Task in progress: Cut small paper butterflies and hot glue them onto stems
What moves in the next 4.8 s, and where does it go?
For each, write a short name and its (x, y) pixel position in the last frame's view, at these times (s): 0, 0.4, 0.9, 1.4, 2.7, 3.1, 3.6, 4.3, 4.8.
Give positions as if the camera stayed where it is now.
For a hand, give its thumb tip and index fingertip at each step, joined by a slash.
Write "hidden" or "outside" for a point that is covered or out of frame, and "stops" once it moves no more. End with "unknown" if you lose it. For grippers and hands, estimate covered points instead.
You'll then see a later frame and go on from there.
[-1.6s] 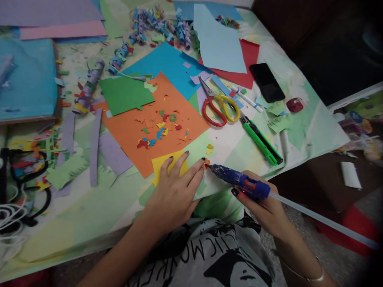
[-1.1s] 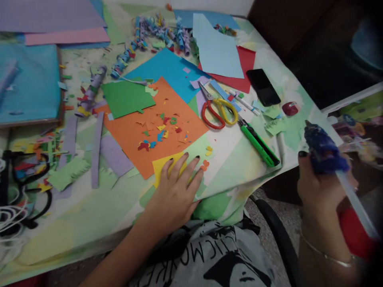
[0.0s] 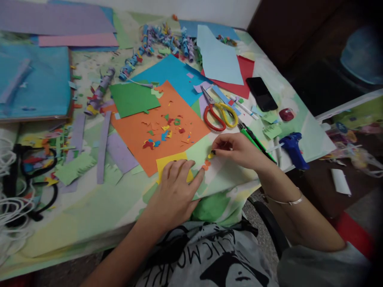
yellow paper butterfly: (210, 156) (207, 165) (206, 165) (206, 165) (207, 164) (207, 164) (207, 165) (205, 167) (205, 147)
left hand: (198, 196)/(204, 170) (199, 196)/(204, 169) (198, 196)/(204, 170) (198, 196)/(204, 170) (199, 195)/(205, 170) (198, 195)/(205, 171) (199, 195)/(205, 170) (205, 197)/(206, 171) (198, 155)/(196, 145)
right hand: (217, 152)/(214, 152) (212, 161)/(210, 163) (211, 161)/(210, 165) (211, 162)/(208, 165) (211, 162)/(210, 164) (211, 162)/(210, 164) (211, 162)/(211, 163) (214, 164)/(208, 162) (212, 145)/(214, 144)

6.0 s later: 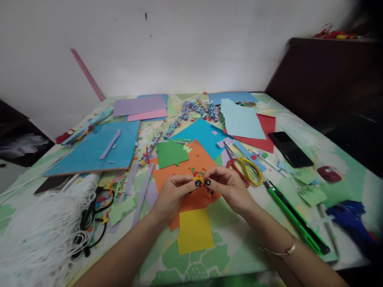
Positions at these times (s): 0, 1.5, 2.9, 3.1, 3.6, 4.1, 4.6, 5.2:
yellow paper butterfly: (202, 181) (201, 178) (200, 179) (201, 179) (201, 181) (208, 171) (215, 165) (221, 161)
thin white stem with purple tip: (178, 141) (178, 141) (178, 141) (178, 141) (178, 141) (178, 141) (176, 141) (154, 76)
left hand: (202, 184)/(200, 186) (200, 183)/(198, 182) (200, 181)/(200, 180) (200, 182)/(198, 181) (201, 183)/(200, 183) (161, 138)/(170, 135) (160, 131)/(164, 128) (145, 60)/(148, 57)
right hand: (205, 181)/(204, 181) (206, 177)/(205, 178) (203, 179)/(203, 179) (204, 178)/(203, 179) (204, 181)/(205, 181) (214, 171)/(215, 170) (223, 167)/(223, 165) (228, 163)/(229, 161)

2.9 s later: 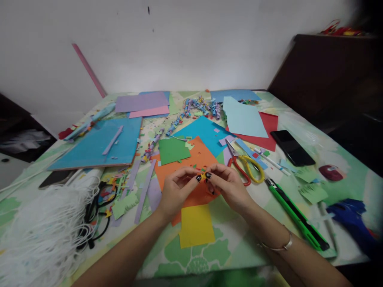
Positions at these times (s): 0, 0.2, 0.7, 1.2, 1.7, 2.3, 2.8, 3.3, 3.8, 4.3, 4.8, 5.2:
yellow paper butterfly: (203, 175) (203, 176) (203, 178) (210, 168) (218, 162) (224, 158) (224, 198) (236, 209) stops
thin white stem with purple tip: (180, 138) (180, 138) (180, 138) (180, 138) (179, 138) (154, 65) hidden hidden outside outside (260, 272) (260, 258)
yellow paper square: (197, 226) (197, 226) (197, 226) (197, 226) (197, 226) (197, 226) (197, 226) (197, 226) (197, 226) (197, 226) (188, 241) (145, 226)
left hand: (203, 177)/(203, 176) (203, 178)/(201, 177) (204, 179)/(202, 179) (163, 135)/(172, 132) (162, 128)/(166, 125) (150, 54)/(153, 51) (210, 72)/(208, 70) (273, 197)/(276, 196) (198, 218)/(198, 212) (187, 223)/(183, 204) (181, 220)/(173, 221) (194, 228)/(188, 208)
right hand: (206, 175)/(206, 175) (207, 174)/(206, 175) (207, 177)/(207, 178) (217, 167)/(217, 167) (226, 164)/(226, 161) (231, 160)/(232, 158) (229, 203)/(233, 205) (274, 212)/(263, 181) (264, 256)/(250, 253) (279, 284)/(264, 282) (274, 270)/(260, 269) (266, 255)/(250, 248)

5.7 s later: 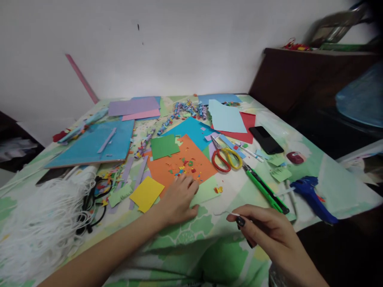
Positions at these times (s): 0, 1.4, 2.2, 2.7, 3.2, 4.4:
thin white stem with purple tip: (226, 213) (194, 204) stops
yellow paper butterfly: hidden (177, 173) (180, 171) (179, 188) hidden (187, 216)
left hand: (196, 205)/(195, 195) (173, 181)/(175, 181) (172, 173)/(175, 175) (175, 189)/(178, 192) (172, 199)/(178, 201) (176, 236)/(185, 226)
right hand: (238, 220)/(228, 221) (230, 199)/(227, 198) (244, 207)/(242, 208) (247, 211)/(245, 209) (224, 204)/(219, 206) (188, 214)/(190, 219)

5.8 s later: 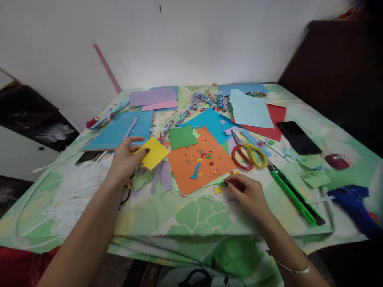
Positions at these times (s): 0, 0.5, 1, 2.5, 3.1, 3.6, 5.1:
yellow paper square: (153, 153) (161, 150) (159, 152) (162, 149) (194, 161) (197, 162) (194, 167)
left hand: (152, 150)/(146, 140) (161, 153)/(160, 143) (201, 174)/(203, 161) (164, 148)/(158, 137) (178, 157)/(177, 143) (195, 174)/(197, 172) (192, 167)/(191, 167)
right hand: (228, 184)/(225, 183) (249, 178)/(248, 173) (254, 174)/(253, 170) (251, 176)/(252, 174) (250, 178)/(251, 174) (250, 179)/(250, 175) (205, 170)/(196, 166)

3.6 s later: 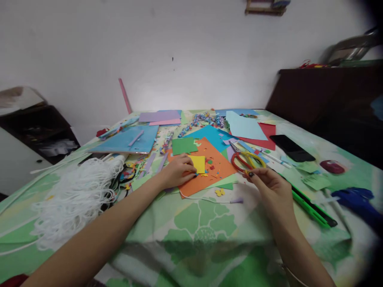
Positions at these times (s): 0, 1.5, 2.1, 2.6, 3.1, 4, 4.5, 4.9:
blue hot glue gun: (359, 204) (359, 204) (359, 204) (359, 204) (359, 204) (378, 204) (342, 214) (283, 227)
blue paper butterfly: hidden (194, 165) (195, 170) (212, 195) (212, 193) (223, 212) stops
left hand: (196, 175)/(198, 175) (194, 163)/(193, 165) (193, 169)/(194, 170) (212, 194)/(212, 198) (210, 191)/(213, 194) (217, 219)/(224, 220) (222, 221)/(229, 218) (217, 221)/(227, 221)
right hand: (249, 175)/(250, 173) (206, 169)/(197, 164) (245, 117)/(244, 115) (252, 112)/(244, 101) (314, 130)/(300, 126) (379, 217)/outside (319, 232)/(310, 234) (276, 238)/(277, 250)

